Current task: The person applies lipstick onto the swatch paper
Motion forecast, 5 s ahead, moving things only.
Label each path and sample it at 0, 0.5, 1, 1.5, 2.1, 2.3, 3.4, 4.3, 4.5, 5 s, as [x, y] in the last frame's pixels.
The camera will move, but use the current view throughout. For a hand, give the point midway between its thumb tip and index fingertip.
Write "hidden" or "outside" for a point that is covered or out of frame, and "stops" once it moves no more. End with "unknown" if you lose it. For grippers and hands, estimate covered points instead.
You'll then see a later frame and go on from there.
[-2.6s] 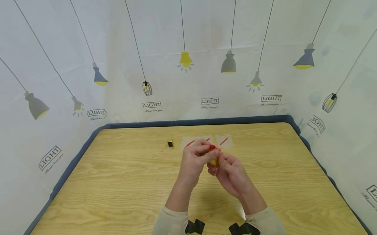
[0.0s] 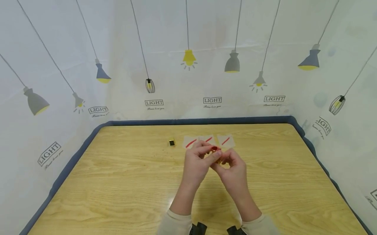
gold lipstick tube: [217, 157] [218, 153] [219, 153] [220, 152] [221, 152] [222, 152] [222, 146] [218, 147] stops
black and gold lipstick cap: [172, 142] [172, 142] [172, 142] [172, 142] [172, 139] [172, 139] [185, 133] [200, 141] [202, 143] [203, 143]
left hand: [220, 148] [220, 144] [206, 141] [173, 124] [176, 138] [176, 138] [186, 130] [198, 139] stops
right hand: [213, 159] [214, 156] [215, 154] [216, 154] [217, 154] [217, 154] [220, 147] [219, 148] stops

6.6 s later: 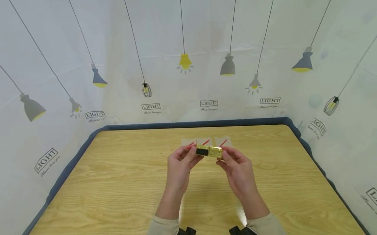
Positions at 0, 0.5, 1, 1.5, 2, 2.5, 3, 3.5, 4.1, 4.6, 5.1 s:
gold lipstick tube: [215, 152] [218, 153] [219, 155] [216, 154] [216, 151] [211, 145] [210, 144] [206, 144] [225, 133] [237, 135] [238, 140]
black and gold lipstick cap: [202, 151] [204, 154] [206, 155] [204, 154] [204, 152] [201, 143] [202, 138] [205, 134] [224, 124] [238, 128] [239, 133]
left hand: [197, 145] [199, 150] [200, 152] [199, 150] [199, 148] [198, 141] [199, 137] [203, 132] [222, 121] [234, 126] [236, 130]
right hand: [221, 147] [224, 147] [224, 148] [222, 147] [220, 146] [214, 142] [208, 143] [206, 141] [224, 132] [236, 133] [236, 138]

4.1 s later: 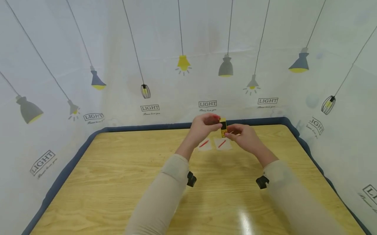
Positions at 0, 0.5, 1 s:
gold lipstick tube: [224, 133] [236, 134] [237, 140]
black and gold lipstick cap: [223, 124] [237, 128] [237, 133]
left hand: [221, 121] [233, 126] [235, 130]
right hand: [223, 131] [235, 133] [235, 138]

